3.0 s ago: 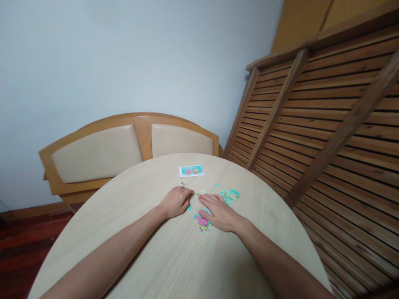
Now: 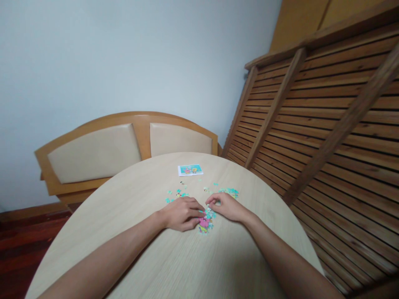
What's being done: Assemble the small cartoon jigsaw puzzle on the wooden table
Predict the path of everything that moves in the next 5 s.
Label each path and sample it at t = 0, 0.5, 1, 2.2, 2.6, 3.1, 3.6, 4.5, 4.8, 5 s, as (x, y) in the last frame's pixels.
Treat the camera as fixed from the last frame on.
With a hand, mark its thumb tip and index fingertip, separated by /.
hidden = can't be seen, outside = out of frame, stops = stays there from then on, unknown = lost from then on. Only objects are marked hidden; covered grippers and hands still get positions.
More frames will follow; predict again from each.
partly assembled pink cartoon puzzle section: (205, 222) (205, 221) (205, 221) (198, 208) stops
left hand: (199, 222)/(208, 220) (199, 222)/(208, 220) (199, 222)/(208, 219) (194, 208)/(197, 208) (193, 206)/(197, 206) (190, 205)/(197, 205) (191, 203)/(197, 203) (177, 193)/(180, 191) (176, 194)/(183, 183) (173, 191)/(180, 185)
right hand: (209, 205)/(206, 205) (210, 206)/(207, 205) (210, 206)/(208, 206) (231, 194)/(228, 196) (229, 196)/(226, 196) (221, 205)/(221, 205) (215, 205)/(213, 201) stops

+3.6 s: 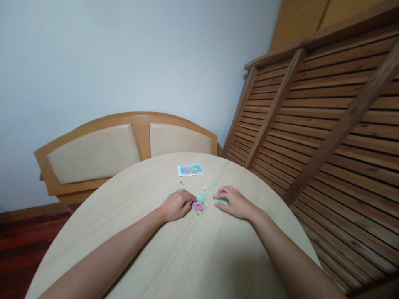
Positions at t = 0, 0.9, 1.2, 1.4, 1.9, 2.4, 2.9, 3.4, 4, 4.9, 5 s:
small dark and yellow puzzle piece: (182, 183) (182, 183) (182, 183) (180, 185) (167, 187) (177, 189) stops
small teal puzzle piece: hidden hidden hidden hidden hidden hidden hidden (221, 192) (206, 208) stops
left hand: (191, 202)/(198, 203) (178, 193)/(181, 190) (177, 193)/(183, 183) (173, 191)/(181, 185) (165, 193)/(165, 192) (176, 194)/(177, 194) (199, 211)/(206, 206) (199, 215)/(204, 209) stops
right hand: (216, 205)/(214, 200) (217, 206)/(215, 201) (217, 205)/(215, 201) (217, 206)/(215, 202) (232, 193)/(229, 190) (227, 193)/(223, 191) (221, 193)/(218, 193) (222, 193)/(220, 192) (208, 208)/(205, 211) (207, 211)/(196, 207) (207, 211)/(197, 207)

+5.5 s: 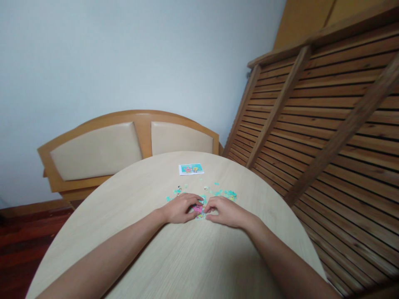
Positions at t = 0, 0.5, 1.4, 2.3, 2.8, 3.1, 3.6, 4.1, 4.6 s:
right hand: (208, 217)/(204, 215) (206, 220)/(202, 214) (229, 192)/(227, 191) (236, 188)/(235, 191) (228, 192)/(228, 191) (228, 193)/(229, 195) (233, 189)/(232, 190) (233, 191)/(230, 189) (229, 190)/(230, 192)

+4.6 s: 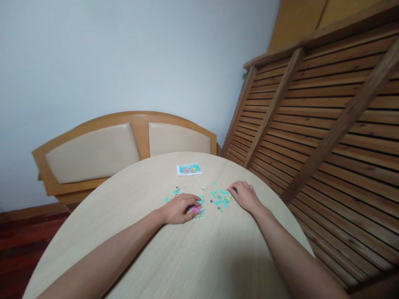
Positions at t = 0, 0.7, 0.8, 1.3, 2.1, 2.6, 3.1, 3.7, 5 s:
left hand: (198, 213)/(201, 209) (199, 212)/(203, 208) (199, 212)/(203, 208) (197, 213)/(201, 209) (197, 213)/(201, 209) (196, 232)/(203, 216) (193, 229)/(200, 218) (194, 229)/(201, 219) (197, 229)/(204, 220)
right hand: (229, 188)/(230, 191) (215, 198)/(210, 192) (215, 199)/(211, 191) (227, 196)/(222, 192) (236, 190)/(230, 189) (232, 192)/(228, 190) (228, 192)/(224, 190) (225, 198)/(225, 200) (215, 206)/(211, 209)

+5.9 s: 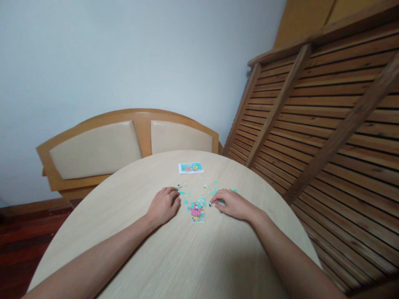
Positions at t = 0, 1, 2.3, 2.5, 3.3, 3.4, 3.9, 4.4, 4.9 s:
left hand: (179, 199)/(181, 197) (191, 221)/(200, 218) unknown
right hand: (217, 204)/(212, 205) (234, 195)/(231, 196) (230, 192)/(228, 191) (229, 193)/(226, 194) (228, 194)/(227, 193) (228, 194)/(227, 194) (227, 193)/(226, 193) (221, 193)/(219, 193) (223, 191)/(222, 193)

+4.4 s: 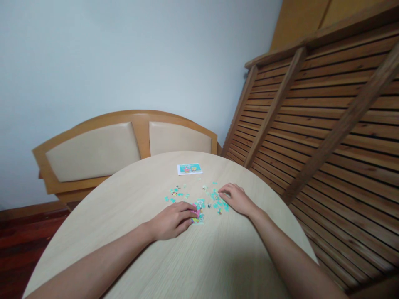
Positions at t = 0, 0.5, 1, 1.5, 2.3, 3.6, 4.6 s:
small black and teal puzzle piece: (209, 206) (209, 206) (209, 206) (208, 209) (207, 215) (206, 216) (207, 218)
right hand: (220, 193)/(219, 194) (222, 192)/(221, 193) (211, 207)/(209, 205) (209, 214)/(208, 210) (208, 220)/(207, 215) (205, 219)/(205, 218) (207, 198)/(204, 189)

